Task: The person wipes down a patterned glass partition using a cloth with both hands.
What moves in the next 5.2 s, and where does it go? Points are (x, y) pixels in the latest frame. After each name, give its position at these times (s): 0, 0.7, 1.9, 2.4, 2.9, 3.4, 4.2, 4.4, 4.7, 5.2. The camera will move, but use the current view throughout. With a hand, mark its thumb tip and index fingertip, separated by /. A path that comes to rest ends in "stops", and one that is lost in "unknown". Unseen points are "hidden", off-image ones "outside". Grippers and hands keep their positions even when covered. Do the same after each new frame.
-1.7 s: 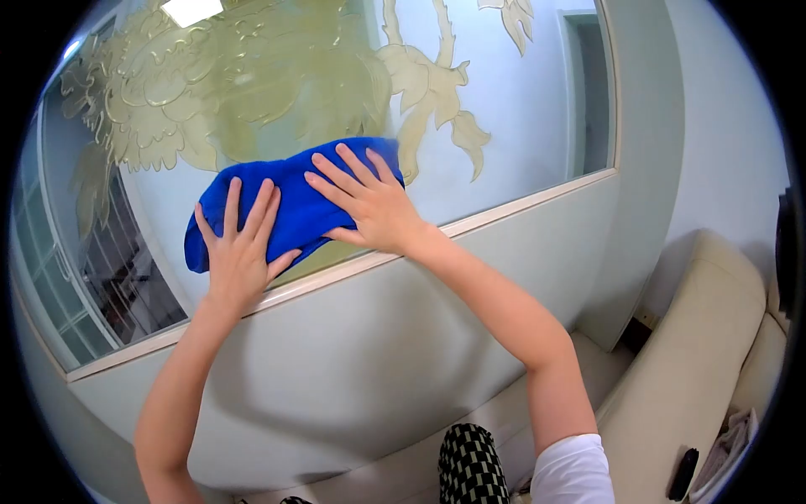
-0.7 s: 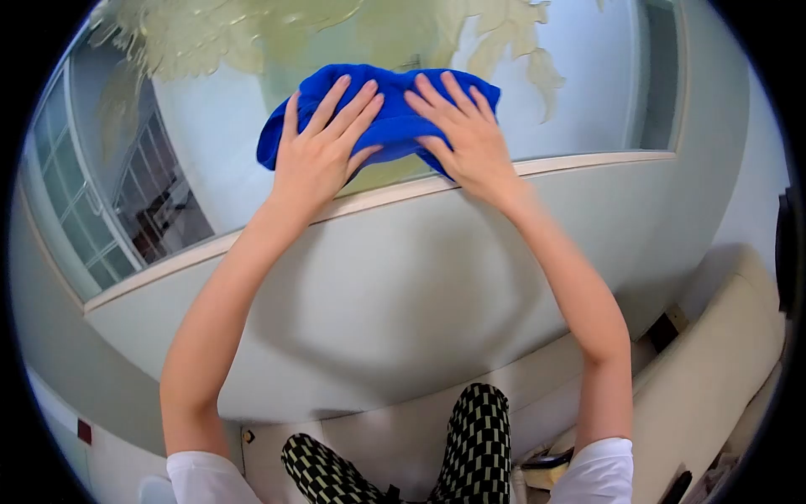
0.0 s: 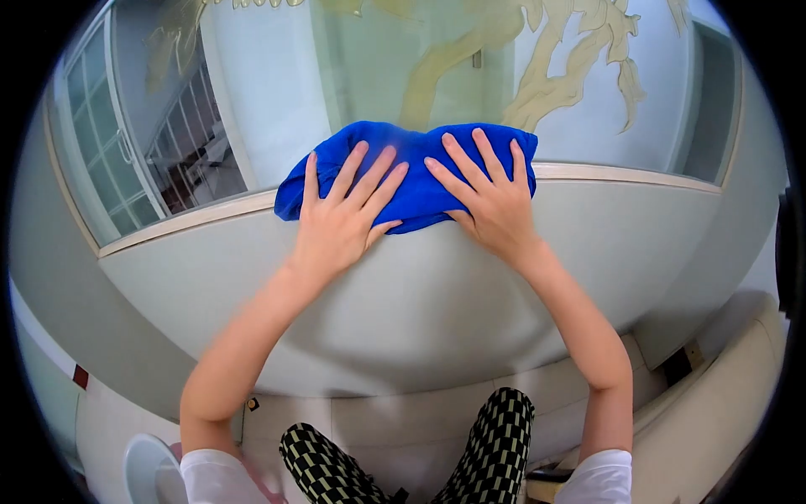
blue cloth: (409, 174) (418, 221) (430, 152) (439, 122) (443, 85) (459, 79) (478, 96) stops
left hand: (389, 226)/(404, 165) (397, 271)/(410, 221) (441, 209)/(441, 132) (446, 170)/(446, 90) (450, 146)/(458, 56) unknown
right hand: (447, 209)/(429, 162) (450, 258)/(436, 217) (482, 187)/(479, 121) (494, 157)/(502, 88) (500, 128)/(515, 54) (506, 112)/(521, 49) (518, 128)/(531, 67) stops

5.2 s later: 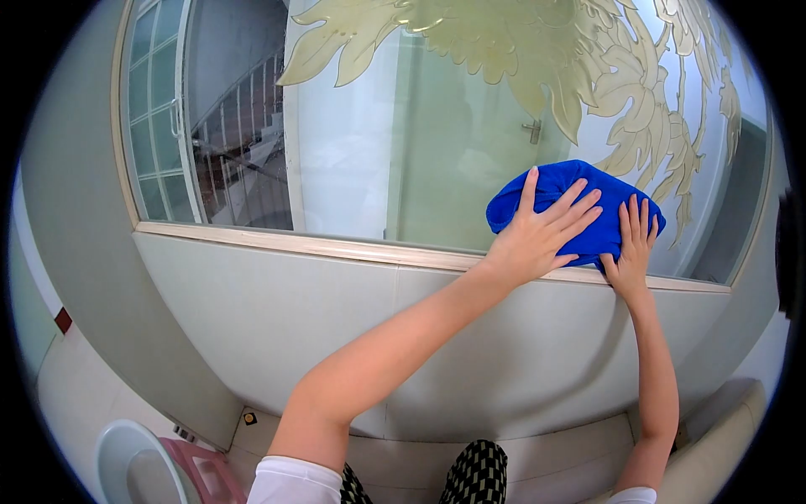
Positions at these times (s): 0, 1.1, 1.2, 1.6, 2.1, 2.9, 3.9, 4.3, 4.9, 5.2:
blue cloth: (578, 214) (577, 216) (577, 215) (582, 213) (583, 202) (616, 172) (618, 214) (615, 221) (641, 188) (660, 162)
right hand: (600, 245)/(621, 202) (600, 245)/(620, 203) (600, 246)/(620, 203) (600, 247)/(621, 202) (595, 239)/(619, 195) (620, 206)/(645, 168) (620, 246)/(640, 206) (617, 255)/(636, 214) (638, 219)/(663, 186) (659, 189)/(681, 164)

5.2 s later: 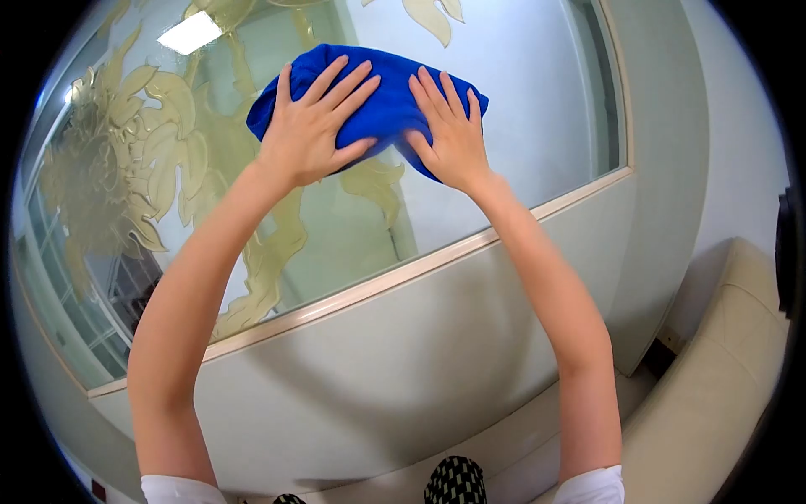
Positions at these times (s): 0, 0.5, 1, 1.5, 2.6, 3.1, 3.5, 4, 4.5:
blue cloth: (371, 107) (376, 107) (406, 142) (418, 179) (459, 172) (455, 169) (441, 174) (422, 164) (436, 144)
right hand: (404, 133)/(411, 83) (409, 134)/(419, 84) (437, 172)/(448, 124) (441, 210)/(454, 158) (484, 196)/(500, 149) (470, 203)/(494, 152) (445, 212)/(472, 167) (420, 187)/(457, 157) (434, 165)/(470, 154)

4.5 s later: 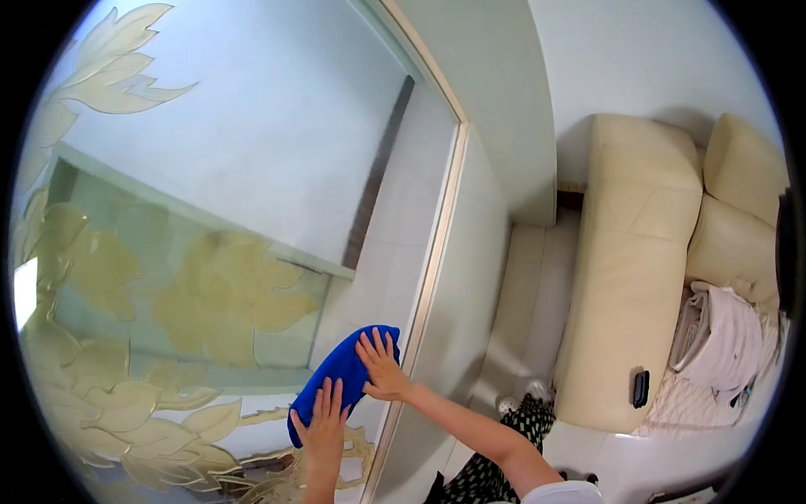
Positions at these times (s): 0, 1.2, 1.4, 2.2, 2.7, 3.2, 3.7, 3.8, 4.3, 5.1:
right hand: (354, 384)/(354, 340) (360, 385)/(355, 336) (359, 382)/(355, 333) (365, 364)/(376, 327) (367, 368)/(368, 332) (359, 373)/(357, 332) (352, 375)/(342, 334) (353, 375)/(339, 336) (359, 378)/(351, 336) (350, 391)/(333, 341)

